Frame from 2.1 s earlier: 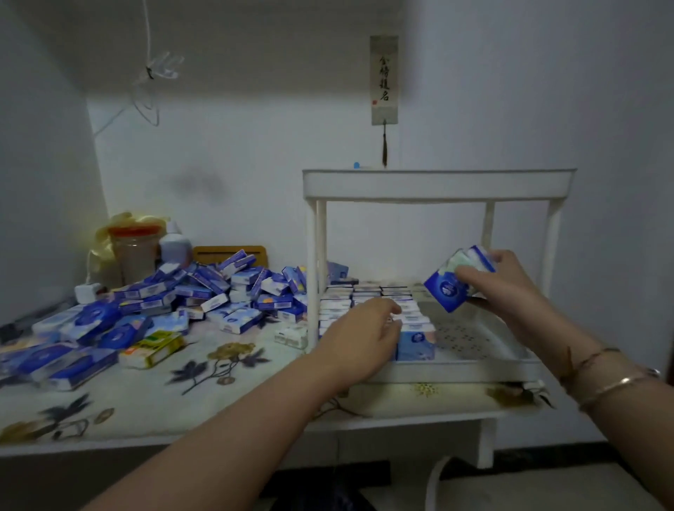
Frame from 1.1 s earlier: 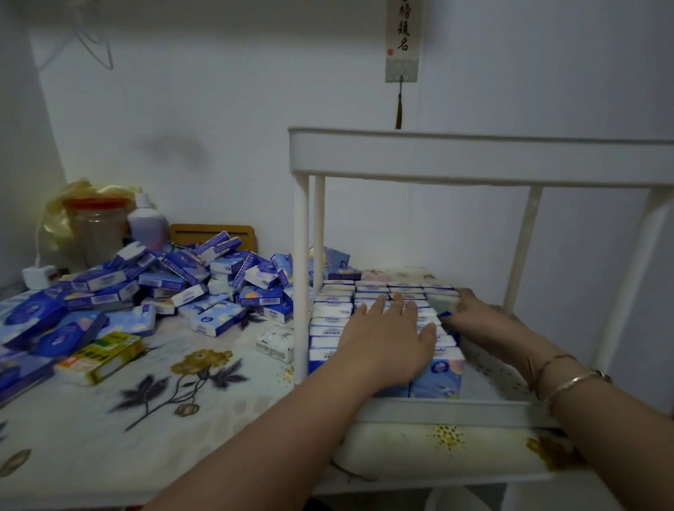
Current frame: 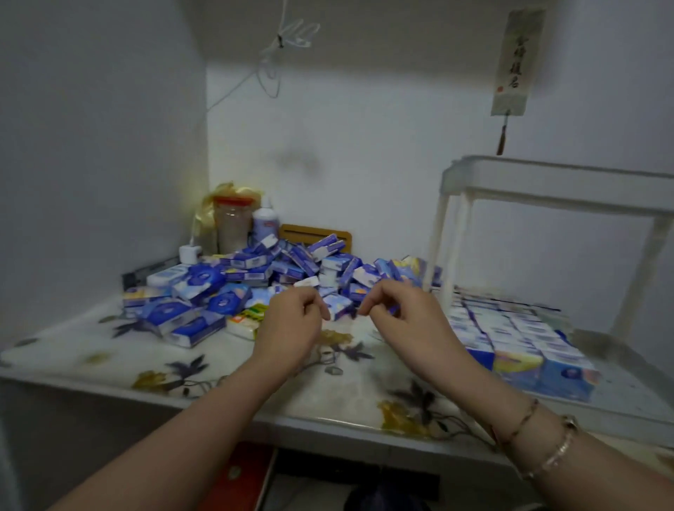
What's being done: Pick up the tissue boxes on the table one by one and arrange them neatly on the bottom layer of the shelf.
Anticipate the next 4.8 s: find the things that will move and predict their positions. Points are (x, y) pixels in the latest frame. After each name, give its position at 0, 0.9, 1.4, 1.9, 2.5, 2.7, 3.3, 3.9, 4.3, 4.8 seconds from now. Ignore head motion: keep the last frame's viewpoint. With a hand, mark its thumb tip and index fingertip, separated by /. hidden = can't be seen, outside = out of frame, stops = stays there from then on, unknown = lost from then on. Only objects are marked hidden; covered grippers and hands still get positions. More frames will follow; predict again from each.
blue and pastel tissue packs: (251, 262) (258, 259) (287, 260) (287, 276) (286, 268) (338, 266) (649, 308) (574, 333) stops
blue and white tissue pack: (337, 306) (320, 299) (323, 286) (323, 270) (305, 278) (360, 280) (648, 334) (582, 347) stops
left hand: (305, 305)/(328, 315) (259, 268)/(253, 247) (294, 267)/(278, 253) (289, 267)/(282, 261) (299, 255)/(289, 233) (342, 262)/(338, 218) (554, 306)/(537, 300) (530, 330)/(522, 311) (528, 306)/(517, 315) (351, 303)/(377, 310)
right hand: (375, 306)/(358, 314) (309, 306)/(332, 280) (319, 284)/(331, 284) (334, 247)/(326, 259) (303, 248)/(296, 254) (349, 291)/(337, 259) (607, 341)/(620, 306) (562, 384)/(533, 345) (587, 361)/(594, 331) (434, 311)/(416, 314)

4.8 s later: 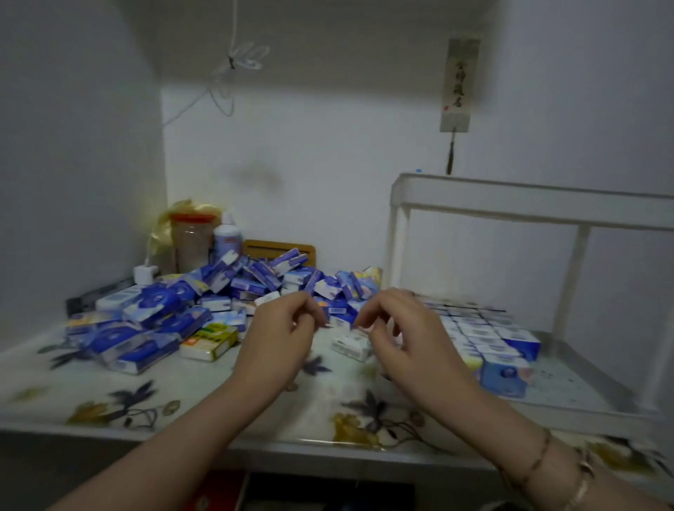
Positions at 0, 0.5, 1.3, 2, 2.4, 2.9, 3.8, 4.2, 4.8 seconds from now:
blue tissue packs: hidden hidden (208, 254) (227, 275) (235, 289) (240, 302) (515, 300) (550, 322) (531, 356)
dark blue tissue pack: hidden hidden hidden (256, 302) (268, 289) (271, 276) (538, 330) (561, 347) (546, 375)
left hand: (301, 318)/(325, 323) (237, 289)/(234, 276) (227, 261)/(222, 248) (227, 258)/(213, 239) (237, 269)/(217, 267) (236, 274)/(222, 259) (492, 281)/(494, 289) (525, 384)/(495, 328) (507, 384)/(497, 324)
right hand: (375, 321)/(358, 326) (273, 309)/(270, 301) (264, 287)/(265, 268) (252, 315)/(256, 289) (274, 296)/(275, 287) (285, 278)/(288, 261) (530, 329)/(511, 280) (552, 347)/(548, 312) (525, 382)/(511, 329)

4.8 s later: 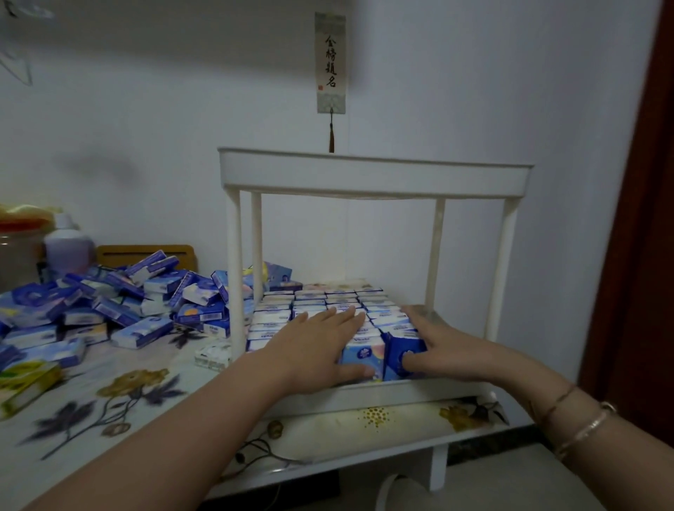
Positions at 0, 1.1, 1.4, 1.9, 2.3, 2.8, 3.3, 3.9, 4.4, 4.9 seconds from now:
blue and pastel tissue packs: hidden hidden outside (41, 335) (74, 343) (74, 319) (10, 307) (279, 340) (329, 357) (316, 361)
light blue floral tissue pack: (142, 332) (142, 332) (129, 338) (143, 342) (144, 344) (177, 291) (97, 324) (361, 322) (386, 328) (365, 338)
left hand: (373, 370)/(368, 307) (40, 365)/(62, 349) (17, 356)/outside (61, 334)/(36, 308) (90, 365)/(66, 336) (78, 328)/(73, 292) (32, 327)/(43, 277) (297, 355)/(321, 300) (331, 352)/(335, 317) (323, 366)/(322, 336)
right hand: (389, 365)/(381, 311) (86, 361)/(69, 324) (96, 346)/(103, 325) (101, 350)/(128, 318) (97, 356)/(143, 321) (149, 310)/(163, 266) (46, 298)/(32, 290) (348, 324)/(321, 291) (394, 324)/(391, 298) (371, 332)/(370, 309)

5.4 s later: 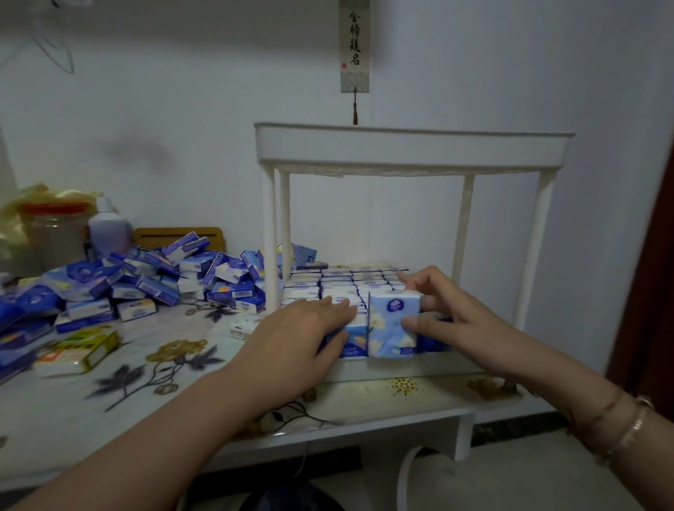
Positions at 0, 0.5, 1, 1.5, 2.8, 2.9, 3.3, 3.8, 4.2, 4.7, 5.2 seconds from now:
blue and pastel tissue packs: (351, 335) (398, 333) stops
light blue floral tissue pack: (394, 323) (459, 310) (435, 330) (438, 332) hidden hidden hidden hidden hidden hidden hidden
blue tissue packs: hidden hidden hidden hidden (115, 274) (112, 278) (119, 274) (118, 279) (123, 275) (102, 250) (261, 259)
dark blue tissue pack: hidden hidden hidden hidden (207, 267) (207, 267) (207, 267) (209, 267) (196, 269) (140, 237) (289, 235)
left hand: (351, 328)/(362, 310) (410, 331)/(421, 289) (411, 330)/(417, 284) (418, 330)/(427, 291) (124, 278)/(98, 264) (118, 279)/(94, 265) (127, 261)/(117, 252) (127, 256)/(126, 252) (142, 263)/(125, 240) (144, 266)/(116, 230) (297, 291)/(271, 227)
right hand: (404, 315)/(408, 299) (466, 308)/(456, 281) (431, 340)/(408, 296) (443, 297)/(426, 298) (136, 302)/(143, 289) (141, 306)/(149, 290) (137, 284)/(120, 276) (208, 297)/(207, 262) (182, 261)/(190, 258) (102, 231)/(136, 240) (269, 238)/(270, 176)

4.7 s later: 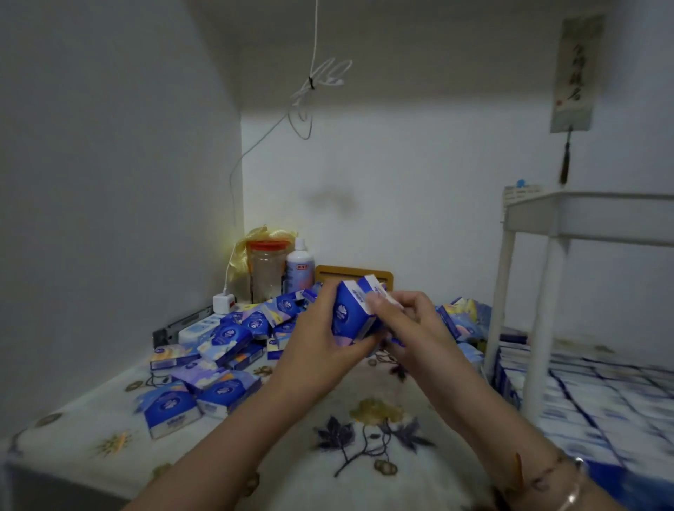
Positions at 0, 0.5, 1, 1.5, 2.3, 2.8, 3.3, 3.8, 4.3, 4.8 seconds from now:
blue tissue packs: (353, 310) (628, 389) outside outside outside hidden hidden hidden hidden hidden
dark blue tissue pack: (381, 298) (654, 354) outside outside outside hidden hidden hidden hidden hidden
left hand: (386, 331)/(367, 291) outside/(641, 343) outside outside/(654, 369) outside/(653, 374) (651, 372)/outside (332, 365)/(344, 367) (327, 344)/(307, 319) (334, 351)/(318, 328) (338, 340)/(340, 323)
right hand: (367, 296)/(374, 300) (673, 372)/(658, 275) outside outside outside outside (395, 374)/(374, 359) (343, 348)/(336, 337) (337, 349)/(343, 325) (344, 320)/(343, 337)

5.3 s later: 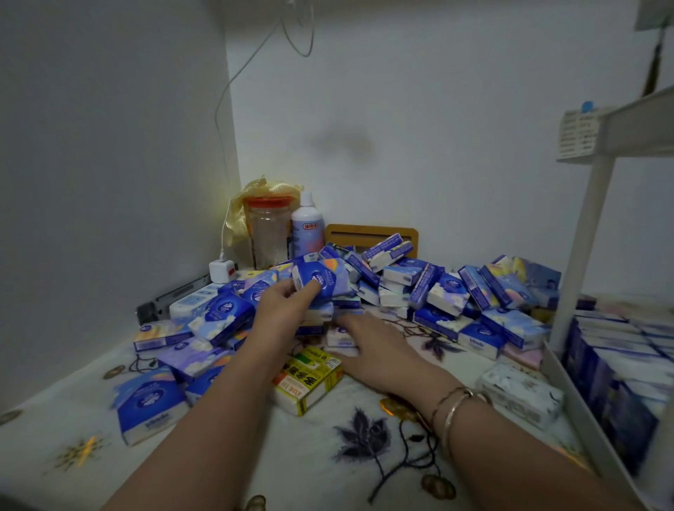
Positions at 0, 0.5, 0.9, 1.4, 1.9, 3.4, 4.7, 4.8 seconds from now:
blue tissue packs: (320, 284) (334, 292) (399, 276) outside hidden outside hidden hidden
lilac and orange tissue pack: (340, 337) (386, 281) (458, 266) outside hidden outside hidden hidden
left hand: (323, 279)/(324, 286) (330, 286)/(331, 269) (384, 238)/(422, 247) outside unknown
right hand: (321, 348)/(326, 319) (380, 275)/(396, 272) (440, 266)/(451, 242) unknown

